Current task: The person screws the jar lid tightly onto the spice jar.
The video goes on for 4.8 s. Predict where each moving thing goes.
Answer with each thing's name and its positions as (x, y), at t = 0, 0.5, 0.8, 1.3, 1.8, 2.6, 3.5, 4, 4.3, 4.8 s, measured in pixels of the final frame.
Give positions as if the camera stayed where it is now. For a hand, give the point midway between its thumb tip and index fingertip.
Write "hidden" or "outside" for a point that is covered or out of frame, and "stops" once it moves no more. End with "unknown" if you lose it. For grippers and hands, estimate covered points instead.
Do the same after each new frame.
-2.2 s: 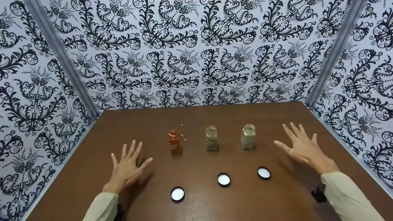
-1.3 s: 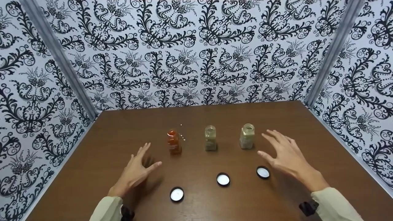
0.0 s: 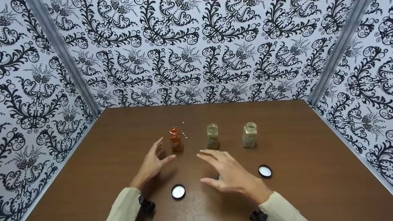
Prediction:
black jar lid with white liner: (178, 192) (178, 192) (178, 192) (178, 192) (178, 192) (178, 193) (178, 172) (174, 167) (174, 161) (174, 149)
left hand: (170, 148) (173, 145) (174, 141) stops
right hand: (199, 169) (184, 178) (178, 185) (174, 191) (174, 195) (176, 201) (175, 174) (172, 168) (172, 163) (173, 151)

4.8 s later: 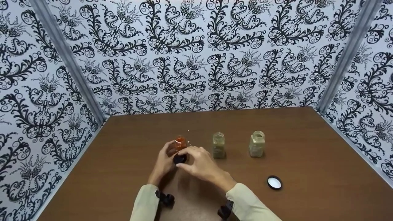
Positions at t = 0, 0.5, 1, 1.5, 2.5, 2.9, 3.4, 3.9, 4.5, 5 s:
black jar lid with white liner: (180, 159) (180, 145) (179, 138) stops
right hand: (178, 161) (180, 148) (179, 141) stops

